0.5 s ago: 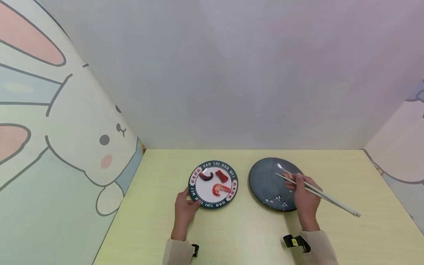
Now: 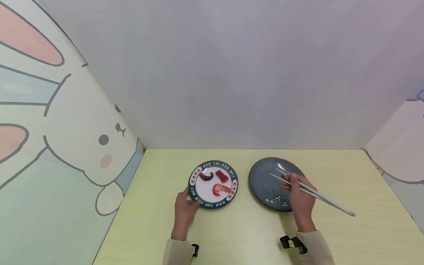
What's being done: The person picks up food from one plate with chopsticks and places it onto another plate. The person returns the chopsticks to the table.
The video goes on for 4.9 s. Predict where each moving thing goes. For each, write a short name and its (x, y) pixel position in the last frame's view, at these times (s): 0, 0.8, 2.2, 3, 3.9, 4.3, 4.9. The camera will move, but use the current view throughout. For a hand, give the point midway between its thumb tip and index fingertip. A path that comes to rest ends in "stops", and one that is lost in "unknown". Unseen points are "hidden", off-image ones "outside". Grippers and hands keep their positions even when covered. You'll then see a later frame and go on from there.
pair of pale chopsticks: (313, 193) (299, 193) (275, 197) (263, 195) (252, 191) (249, 190) (246, 189)
right hand: (292, 175) (278, 179) (253, 186) (243, 188) (233, 187) (232, 187) (229, 186)

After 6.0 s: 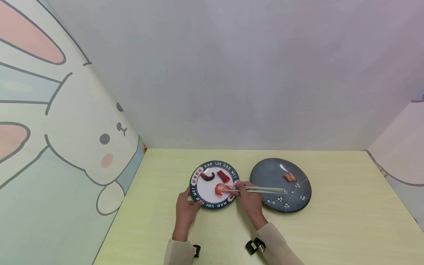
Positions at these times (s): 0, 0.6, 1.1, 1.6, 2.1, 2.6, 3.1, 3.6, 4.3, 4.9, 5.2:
pair of pale chopsticks: (253, 190) (257, 190) (261, 191) (268, 191) (274, 191) (283, 193) (292, 194) (300, 197) (312, 202) (323, 207) (329, 211)
orange shrimp: (222, 188) (223, 187) (226, 187) (230, 184) (236, 181) (242, 179) (250, 178) (256, 178) (267, 180) (276, 182) (280, 184)
right hand: (237, 185) (240, 184) (243, 184) (249, 183) (256, 182) (264, 182) (272, 182) (280, 183) (292, 185) (303, 188) (307, 192)

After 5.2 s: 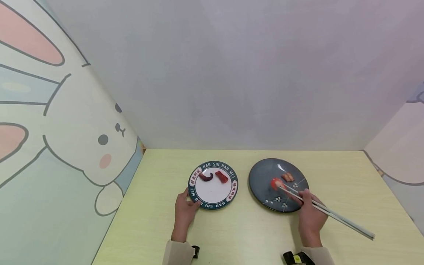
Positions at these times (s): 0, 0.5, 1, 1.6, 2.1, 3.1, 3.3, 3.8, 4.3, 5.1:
pair of pale chopsticks: (327, 211) (333, 214) (336, 216) (337, 217) (336, 218) (336, 219) (339, 222) (338, 218) (331, 214) (316, 207)
orange shrimp: (278, 184) (284, 186) (286, 187) stops
right hand: (305, 192) (311, 194) (314, 195) (316, 197) (315, 198) (315, 199) (316, 199) (314, 195) (306, 192) (293, 188)

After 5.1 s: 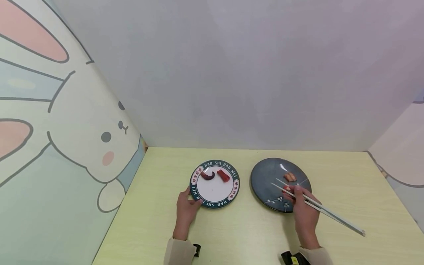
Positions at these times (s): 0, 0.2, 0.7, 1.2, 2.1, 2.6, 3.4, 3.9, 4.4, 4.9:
pair of pale chopsticks: (319, 208) (311, 207) (304, 204) (297, 201) (287, 198) (281, 195) (272, 191) (267, 189) (263, 187) (256, 185)
right hand: (295, 188) (289, 189) (282, 188) (276, 185) (266, 185) (260, 184) (251, 180) (247, 179) (243, 180) (238, 181)

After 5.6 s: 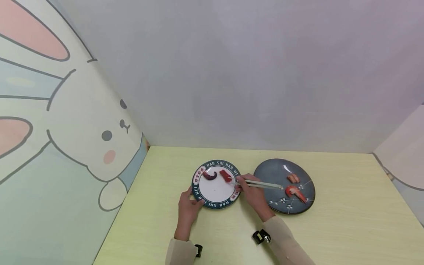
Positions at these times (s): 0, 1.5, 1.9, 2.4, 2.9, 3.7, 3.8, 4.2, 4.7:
pair of pale chopsticks: (254, 183) (254, 184) (255, 185) (256, 186) (257, 186) (262, 188) (263, 188) (269, 189) (278, 189)
dark red rectangular meat slice: (226, 176) (227, 176) (228, 176) (228, 177) (229, 177) (231, 178) (232, 178) (237, 176) (244, 174)
right hand: (237, 181) (236, 181) (237, 182) (237, 183) (238, 185) (240, 184) (241, 184) (247, 183) (256, 182)

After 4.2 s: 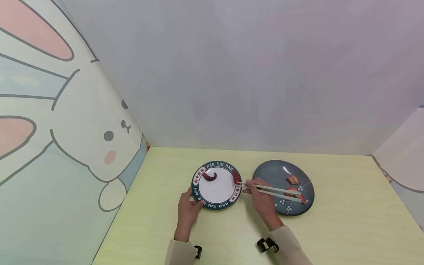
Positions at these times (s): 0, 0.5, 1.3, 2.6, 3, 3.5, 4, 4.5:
pair of pale chopsticks: (268, 190) (278, 191) (293, 192) (301, 194) stops
dark red rectangular meat slice: (237, 177) (244, 175) (258, 174) (268, 177) stops
right hand: (247, 184) (256, 183) (272, 182) (281, 185) stops

